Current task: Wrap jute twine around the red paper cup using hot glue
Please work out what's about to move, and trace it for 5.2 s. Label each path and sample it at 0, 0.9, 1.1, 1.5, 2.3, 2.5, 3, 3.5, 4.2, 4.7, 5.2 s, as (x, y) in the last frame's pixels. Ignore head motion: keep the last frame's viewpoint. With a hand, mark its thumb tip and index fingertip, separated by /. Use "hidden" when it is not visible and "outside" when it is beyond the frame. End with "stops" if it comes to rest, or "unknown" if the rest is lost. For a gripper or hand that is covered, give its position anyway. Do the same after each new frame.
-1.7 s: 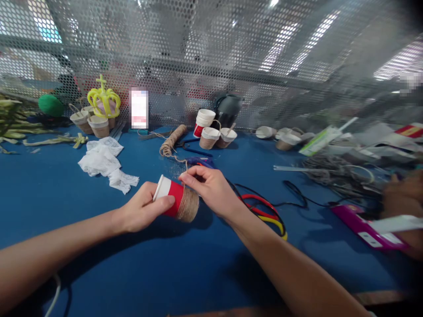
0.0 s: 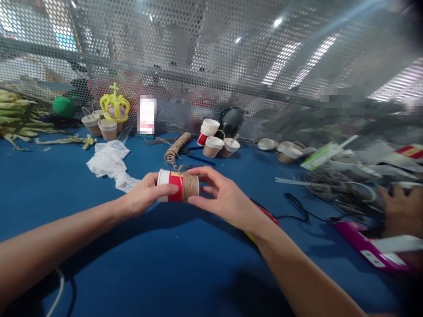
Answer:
red paper cup partly wrapped in twine: (178, 186) (175, 191) (174, 192) (173, 196) stops
blue hot glue gun: (204, 171) (204, 171) (204, 171) (213, 172) (223, 181) (216, 197) (212, 202) (212, 204) (210, 205) (210, 204) (213, 199)
left hand: (180, 188)/(184, 185) (178, 183)/(177, 193) (177, 184)/(175, 195) (175, 188)/(166, 198) (171, 185)/(169, 193) (173, 184)/(174, 194) (173, 184)/(176, 193) (172, 183)/(173, 192) (172, 184)/(176, 192) (172, 184)/(174, 194) (173, 187)/(170, 197)
right hand: (190, 197)/(188, 174) (202, 181)/(203, 174) (215, 173)/(217, 170) (221, 179)/(216, 173) (214, 193)/(216, 198) (208, 208)/(218, 217) (206, 213)/(216, 221) (206, 214)/(216, 222) (205, 214)/(210, 221) (205, 214)/(212, 221) (208, 209)/(224, 219)

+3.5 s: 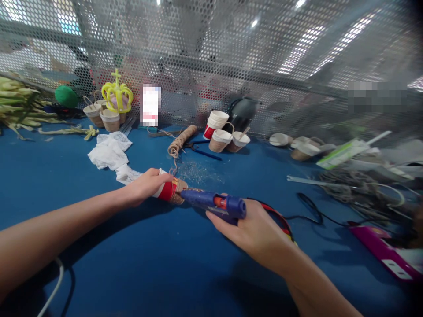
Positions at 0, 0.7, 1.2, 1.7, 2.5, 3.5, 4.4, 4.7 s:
blue hot glue gun: (217, 204) (216, 205) (216, 204) (220, 198) (223, 192) (221, 200) (222, 190) (220, 188)
left hand: (174, 178)/(175, 187) (175, 178)/(178, 187) (174, 178)/(177, 189) (175, 181)/(172, 192) (175, 184)/(173, 194) (175, 183)/(173, 193) (174, 183)/(168, 192) (174, 183)/(167, 192)
right hand: (210, 211)/(220, 221) (209, 211)/(214, 219) (209, 211)/(216, 219) (212, 207)/(229, 218) (212, 202)/(230, 219) (211, 212)/(232, 225) (212, 200)/(233, 221) (211, 197)/(227, 216)

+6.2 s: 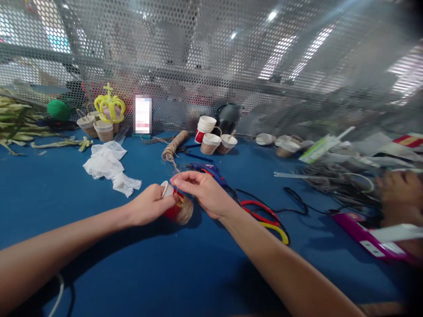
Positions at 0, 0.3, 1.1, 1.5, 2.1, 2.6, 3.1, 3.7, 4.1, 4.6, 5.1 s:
red paper cup partly wrapped in twine: (177, 205) (173, 199) (177, 207) (179, 205) (179, 202) (179, 201) (171, 186) (170, 185) (170, 184) (170, 185) (175, 183)
jute twine strand: (175, 179) (190, 182) (188, 183) (187, 183) (186, 181) (186, 180) (170, 166) stops
left hand: (177, 197)/(168, 206) (174, 189)/(173, 194) (178, 196)/(177, 203) (179, 197)/(178, 203) (178, 199)/(174, 207) (178, 199)/(173, 207) (168, 173)/(174, 177) (166, 173)/(171, 176) (168, 172)/(175, 174) (169, 172)/(176, 175) (178, 190)/(183, 190)
right hand: (176, 182)/(175, 182) (191, 173)/(192, 177) (187, 176)/(188, 182) (185, 178)/(187, 184) (184, 180)/(186, 186) (184, 181)/(186, 186) (190, 171)/(186, 178) (181, 189)/(180, 173) (184, 189)/(181, 175) (182, 188)/(181, 176) (190, 174)/(193, 181)

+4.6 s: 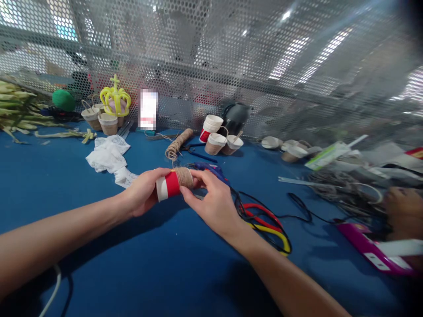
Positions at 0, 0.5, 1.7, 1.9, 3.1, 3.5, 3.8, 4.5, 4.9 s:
red paper cup partly wrapped in twine: (174, 183) (179, 182) (184, 207) (186, 212) (175, 193) stops
blue hot glue gun: (213, 169) (213, 169) (213, 169) (213, 169) (225, 160) (229, 181) (222, 193) (220, 198) (219, 199)
jute twine strand: (174, 164) (174, 164) (178, 181) (178, 182) (171, 166) stops
left hand: (173, 170)/(180, 173) (182, 189)/(187, 189) (184, 213)/(188, 205) (187, 213)/(189, 210) (173, 187)/(176, 193) (174, 184)/(174, 191) (176, 184)/(179, 191) stops
right hand: (185, 187)/(185, 174) (195, 173)/(198, 181) (183, 190)/(179, 184) (183, 193)/(179, 188) (219, 174)/(222, 176) (217, 196)/(219, 200) (211, 205)/(217, 212) (211, 208)/(219, 216) (210, 209)/(218, 217)

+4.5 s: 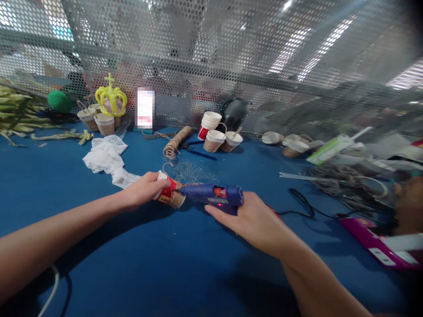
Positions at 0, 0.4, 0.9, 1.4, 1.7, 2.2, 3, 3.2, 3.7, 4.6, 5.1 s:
blue hot glue gun: (215, 195) (215, 197) (214, 198) (216, 192) (217, 192) (217, 188) (216, 185) (218, 189) (216, 185) (216, 194) (214, 200)
right hand: (208, 206)/(216, 214) (208, 207)/(216, 215) (207, 208)/(220, 218) (208, 201)/(217, 211) (208, 203)/(223, 215) (209, 200)/(220, 211) (208, 197)/(220, 209) (209, 201)/(218, 212) (207, 197)/(220, 208) (208, 208)/(226, 220) (207, 213)/(229, 223)

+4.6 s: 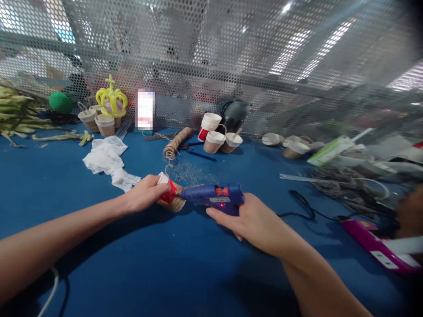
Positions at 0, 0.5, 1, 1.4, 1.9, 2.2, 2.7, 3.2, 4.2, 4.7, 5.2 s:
red paper cup partly wrapped in twine: (171, 194) (170, 193) (170, 194) (171, 193) (172, 194) (173, 190) (176, 178) (176, 191) (173, 201) (173, 202) (176, 206)
blue hot glue gun: (215, 195) (213, 201) (217, 192) (215, 187) (212, 185) (217, 174) (209, 152) (201, 165) (191, 164) hidden hidden
jute twine strand: (168, 166) (168, 166) (168, 166) (168, 166) (168, 166) (168, 166) (168, 166) (168, 166) (192, 181) (190, 183) (188, 181)
left hand: (171, 188)/(175, 196) (172, 189)/(177, 195) (172, 187)/(174, 195) (169, 187)/(172, 194) (169, 187)/(170, 195) (170, 185)/(170, 192) (173, 175)/(176, 181) (174, 189)/(176, 198) (178, 195)/(178, 195) (176, 198)/(177, 199) (175, 203)/(177, 204)
right hand: (207, 209)/(225, 221) (206, 214)/(228, 225) (208, 205)/(225, 217) (206, 198)/(220, 210) (204, 196)/(217, 210) (211, 186)/(216, 193) (208, 155)/(212, 166) (195, 161)/(195, 169) (193, 171)/(190, 176) (188, 178)/(188, 174) (185, 179)/(185, 176)

